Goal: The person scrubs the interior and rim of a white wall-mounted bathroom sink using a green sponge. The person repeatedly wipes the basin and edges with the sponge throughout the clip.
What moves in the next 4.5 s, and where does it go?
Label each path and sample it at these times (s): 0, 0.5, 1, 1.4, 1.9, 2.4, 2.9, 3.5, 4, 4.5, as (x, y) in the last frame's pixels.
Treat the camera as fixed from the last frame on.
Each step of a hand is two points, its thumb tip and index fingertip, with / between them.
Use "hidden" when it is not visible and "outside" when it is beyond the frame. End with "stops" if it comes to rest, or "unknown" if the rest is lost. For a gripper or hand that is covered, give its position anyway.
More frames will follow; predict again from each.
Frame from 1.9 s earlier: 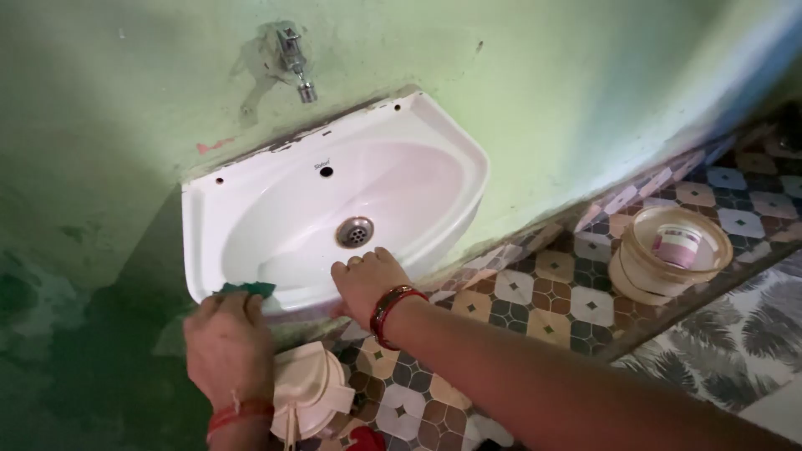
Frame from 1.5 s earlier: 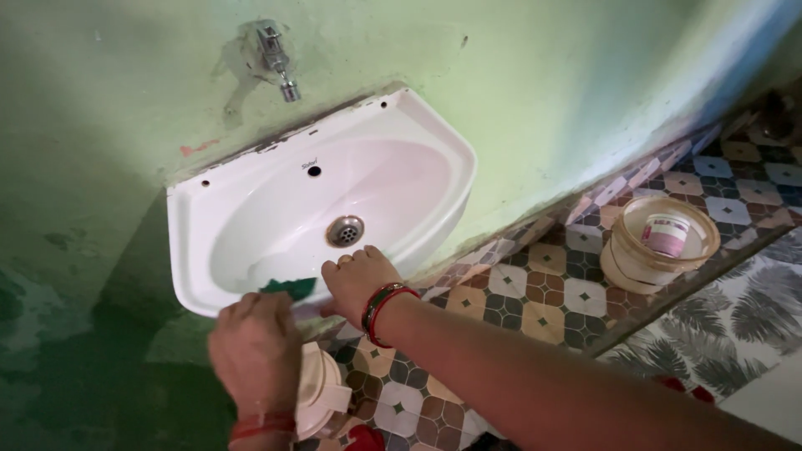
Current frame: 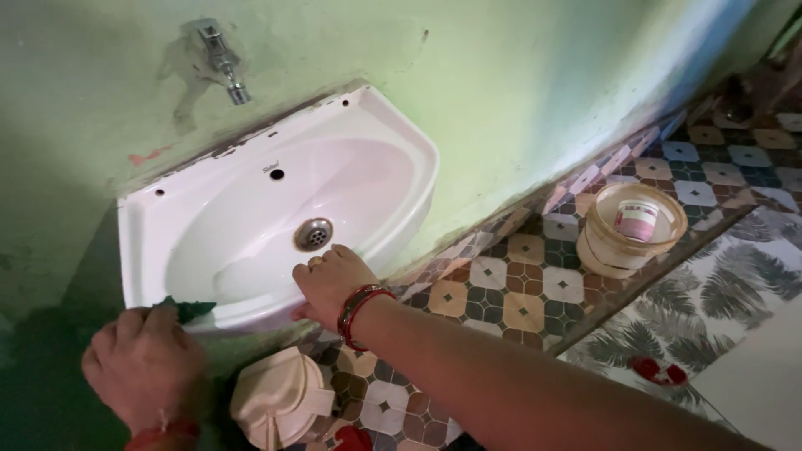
green scrubbing sponge: (184, 309) (290, 285) (243, 300) (301, 282) (278, 292) (240, 307) (298, 287) (210, 311) (321, 266) (312, 281)
left hand: (172, 326)/(172, 318) (281, 301)/(286, 297) (231, 323)/(230, 315) (289, 299)/(290, 290) (264, 307)/(263, 303) (218, 325)/(219, 312) (284, 304)/(282, 300) (188, 329)/(187, 313) (319, 278)/(319, 278) (297, 300)/(300, 281)
right hand: (293, 320)/(314, 287) (309, 307)/(315, 279) (311, 311)/(320, 278) (331, 296)/(321, 269) (334, 301)/(329, 271) (317, 308)/(324, 274) (332, 298)/(326, 270) (323, 304)/(331, 270) (343, 289)/(334, 264) (376, 279)/(377, 224)

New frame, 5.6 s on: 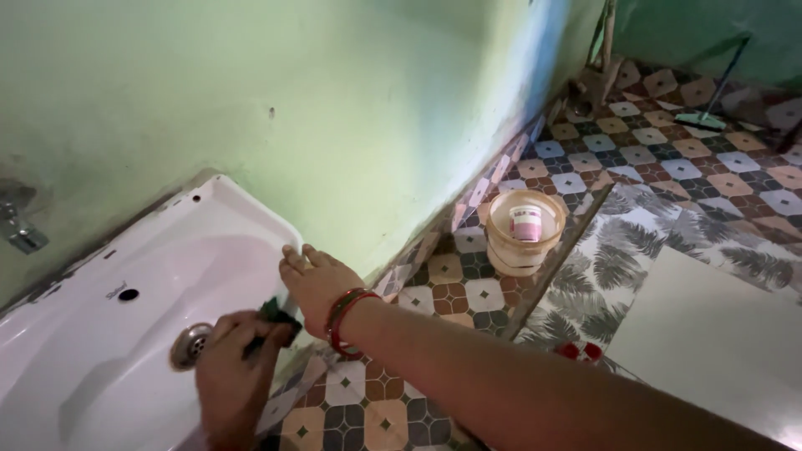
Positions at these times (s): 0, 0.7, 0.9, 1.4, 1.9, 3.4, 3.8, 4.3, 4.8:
green scrubbing sponge: (276, 321) (239, 374) outside (264, 350) (260, 354) (227, 397) outside (265, 331) (288, 288)
left hand: (284, 334)/(276, 330) (255, 393)/(223, 364) outside/(155, 419) (277, 358)/(253, 359) (279, 365)/(252, 359) (252, 403)/(223, 400) outside/(170, 415) (279, 336)/(258, 332) (285, 296)/(275, 307)
right hand: (318, 307)/(286, 262) (296, 306)/(276, 252) (301, 308)/(276, 252) (304, 326)/(260, 284) (284, 317)/(267, 290) (284, 324)/(265, 293) (283, 325)/(266, 295) (287, 326)/(266, 285) (306, 280)/(301, 240)

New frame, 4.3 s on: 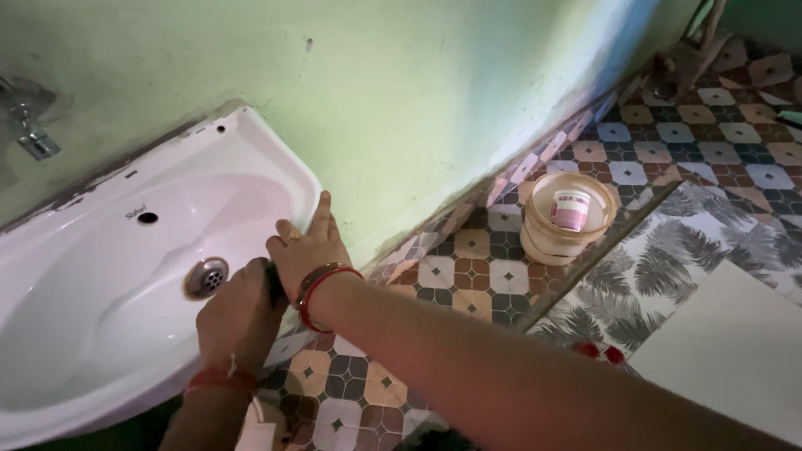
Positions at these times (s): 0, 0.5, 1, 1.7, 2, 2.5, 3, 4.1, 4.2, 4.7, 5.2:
green scrubbing sponge: (273, 281) (301, 241) (312, 214) (304, 234) (309, 209) (299, 225) (289, 190) (231, 144) (233, 146) (273, 179) (227, 254)
left hand: (286, 287)/(267, 280) (297, 248)/(287, 258) (312, 219)/(297, 228) (302, 244)/(293, 258) (311, 214)/(294, 218) (307, 245)/(295, 222) (308, 209)/(291, 184) (255, 159)/(245, 138) (255, 159)/(248, 137) (295, 197)/(296, 183) (282, 262)/(287, 248)
right hand: (296, 279)/(280, 235) (321, 236)/(321, 194) (329, 226)/(325, 207) (316, 218)/(324, 199) (320, 209)/(325, 195) (317, 207)/(320, 203) (332, 202)/(316, 204) (308, 196)/(304, 159) (307, 197)/(303, 159) (287, 196)/(301, 167) (262, 265)/(278, 232)

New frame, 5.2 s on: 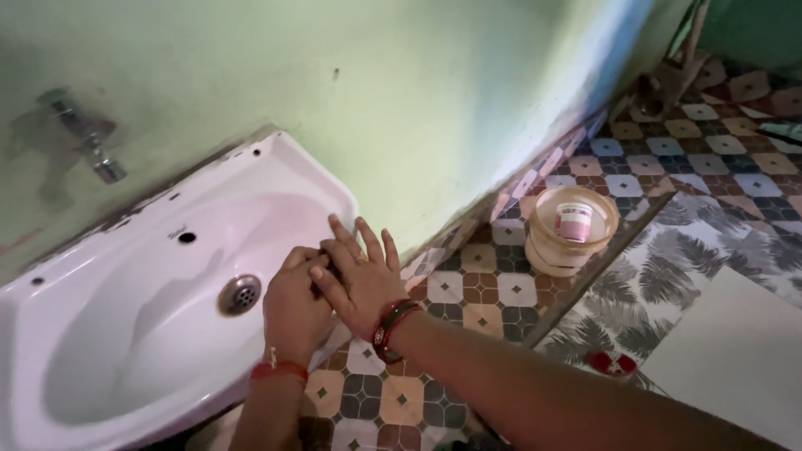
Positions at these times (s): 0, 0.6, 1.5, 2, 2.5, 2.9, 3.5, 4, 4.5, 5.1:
green scrubbing sponge: (279, 265) (219, 374) (121, 422) (82, 430) (182, 383) (92, 415) (72, 435) (176, 383) (37, 421) (23, 424)
left hand: (332, 272)/(334, 259) (223, 396)/(217, 358) (156, 438)/(149, 396) outside/(102, 411) (193, 403)/(189, 367) (141, 445)/(124, 412) (91, 441)/(89, 418) (194, 395)/(195, 374) (86, 425)/(84, 414) (57, 427)/(1, 423)
right hand: (316, 274)/(324, 244) (227, 382)/(239, 308) (211, 356)/(254, 371) (219, 359)/(245, 351) (221, 355)/(244, 346) (220, 357)/(243, 346) (224, 355)/(246, 342) (232, 353)/(251, 338) (229, 358)/(255, 346) (144, 437)/(137, 394)

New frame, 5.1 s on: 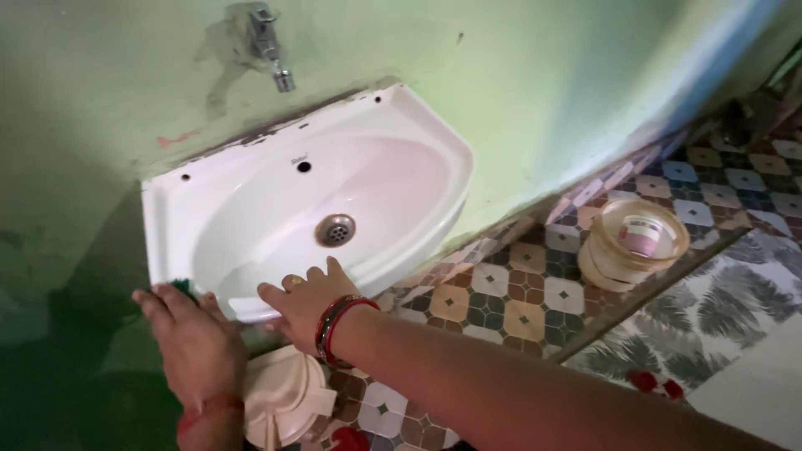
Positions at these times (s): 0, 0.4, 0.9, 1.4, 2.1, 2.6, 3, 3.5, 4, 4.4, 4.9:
green scrubbing sponge: (179, 291) (163, 253) (173, 202) (178, 213) (181, 301) (285, 293) (234, 303) (233, 309) (286, 326) (270, 327) (251, 329)
left hand: (206, 301)/(162, 286) (201, 267)/(176, 245) (205, 222)/(188, 200) (211, 238)/(190, 213) (216, 313)/(196, 294) (323, 316)/(310, 290) (253, 320)/(253, 300) (234, 334)/(240, 300) (325, 308)/(260, 332) (248, 299)/(205, 336) (297, 306)/(243, 346)
right hand: (275, 328)/(267, 291) (251, 334)/(250, 302) (252, 337)/(249, 300) (253, 330)/(248, 294) (292, 323)/(301, 294) (329, 306)/(323, 285) (346, 311)/(336, 285) (344, 309)/(337, 289) (339, 309)/(341, 282) (348, 312)/(343, 285) (342, 310)/(337, 281)

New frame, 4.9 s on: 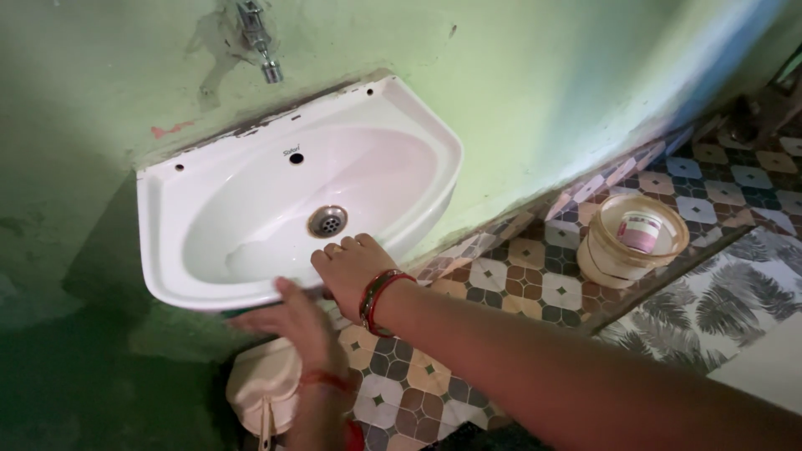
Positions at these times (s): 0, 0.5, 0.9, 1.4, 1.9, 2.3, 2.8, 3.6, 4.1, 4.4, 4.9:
green scrubbing sponge: (244, 312) (227, 294) (213, 280) (194, 261) (181, 235) (280, 275) hidden hidden (313, 264) (262, 280) (288, 278)
left hand: (289, 291)/(237, 329) (258, 282)/(190, 315) (198, 274)/(164, 275) (245, 277)/(212, 259) (222, 254)/(173, 230) (279, 288)/(277, 285) (308, 297)/(295, 268) (257, 300)/(248, 276) (322, 290)/(312, 263) (276, 297)/(265, 278) (300, 297)/(285, 273)
right hand: (331, 294)/(327, 266) (328, 300)/(325, 268) (319, 303)/(321, 272) (314, 309)/(322, 275) (305, 307)/(318, 274) (317, 294)/(313, 271) (318, 287)/(315, 266) (337, 299)/(336, 269) (349, 290)/(342, 263) (360, 291)/(357, 260) (411, 268)/(397, 233)

